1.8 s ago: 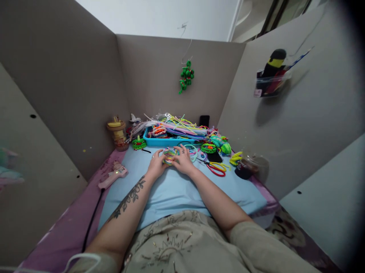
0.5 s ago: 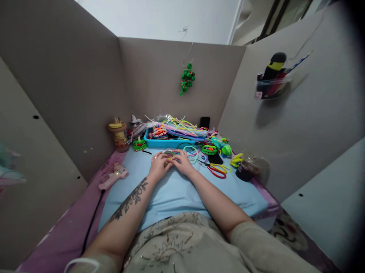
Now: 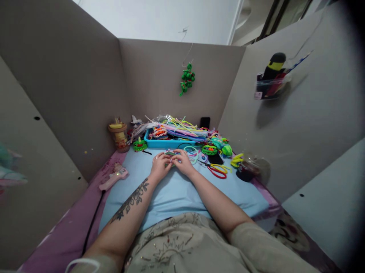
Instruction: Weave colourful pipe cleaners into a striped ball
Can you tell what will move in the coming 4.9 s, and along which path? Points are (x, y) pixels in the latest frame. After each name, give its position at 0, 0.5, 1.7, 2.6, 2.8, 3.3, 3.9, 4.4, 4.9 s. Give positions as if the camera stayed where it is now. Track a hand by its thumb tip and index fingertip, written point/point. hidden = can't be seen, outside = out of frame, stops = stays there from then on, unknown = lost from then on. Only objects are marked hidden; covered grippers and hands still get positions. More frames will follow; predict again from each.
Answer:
left hand: (172, 163)/(173, 163) (171, 164)/(172, 165) (173, 165)/(172, 164) (172, 166)/(171, 165) (172, 167)/(172, 165) (170, 166)/(171, 165) (164, 163)/(170, 157) (171, 165)/(172, 162) (171, 165)/(172, 164)
right hand: (173, 160)/(171, 161) (172, 161)/(170, 161) (174, 158)/(172, 158) (171, 166)/(170, 165) (172, 165)/(171, 165) (172, 167)/(170, 166) (179, 160)/(175, 153) (174, 161)/(171, 161) (175, 162)/(171, 162)

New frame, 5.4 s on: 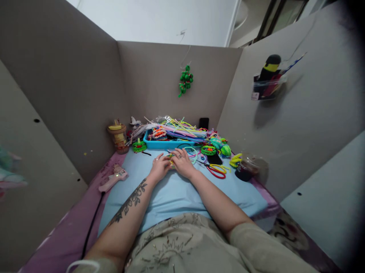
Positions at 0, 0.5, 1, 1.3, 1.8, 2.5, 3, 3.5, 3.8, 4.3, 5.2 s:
left hand: (171, 167)/(172, 167) (171, 166)/(172, 165) (173, 167)/(173, 167) (172, 167)/(172, 165) (172, 167)/(171, 165) (168, 166)/(170, 163) (169, 166)/(169, 160) (165, 165)/(169, 159) (170, 167)/(171, 164) stops

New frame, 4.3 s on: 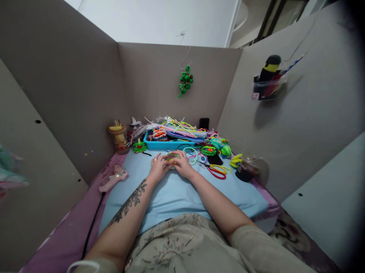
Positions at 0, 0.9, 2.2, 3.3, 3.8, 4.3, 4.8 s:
right hand: (173, 164)/(170, 165) (174, 163)/(171, 162) (174, 164)/(168, 162) (173, 165)/(171, 164) (173, 167)/(169, 166) (178, 159)/(174, 156) (173, 161)/(171, 162)

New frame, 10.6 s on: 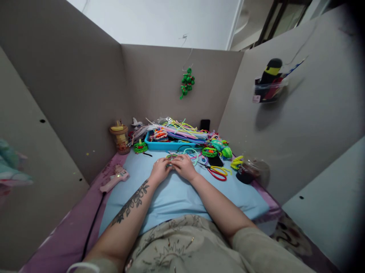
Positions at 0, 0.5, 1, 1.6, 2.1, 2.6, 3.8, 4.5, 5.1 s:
left hand: (171, 167)/(172, 164) (171, 168)/(172, 166) (167, 167)/(171, 165) (163, 163)/(168, 161) (164, 158)/(162, 153) (164, 164)/(163, 154) (162, 163)/(165, 161) (165, 162)/(167, 157) (164, 157)/(165, 153)
right hand: (173, 166)/(169, 164) (173, 166)/(171, 167) (172, 169)/(172, 168) (181, 163)/(175, 156) (177, 165)/(173, 160) (172, 164)/(172, 153) (171, 162)/(174, 153) (175, 164)/(174, 163) (173, 157)/(174, 153)

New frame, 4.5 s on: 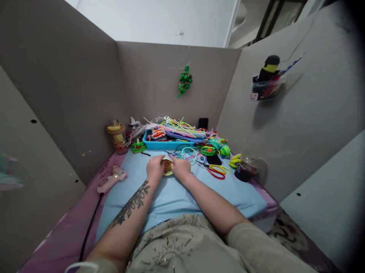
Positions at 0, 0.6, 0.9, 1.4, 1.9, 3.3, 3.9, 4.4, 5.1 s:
left hand: (163, 161)/(165, 156) (162, 157)/(163, 153) (157, 151)/(167, 152) (166, 158)/(169, 151) (170, 161)/(171, 154) (169, 159)/(169, 154) (172, 161)/(171, 155) (167, 157)/(164, 151) (170, 160)/(171, 153)
right hand: (173, 163)/(172, 162) (171, 156)/(172, 152) (175, 154)/(172, 154) (172, 157)/(171, 156) (173, 158)/(171, 158) (175, 157)/(172, 159) (172, 160)/(171, 160) (172, 158)/(173, 155) (171, 158)/(169, 158)

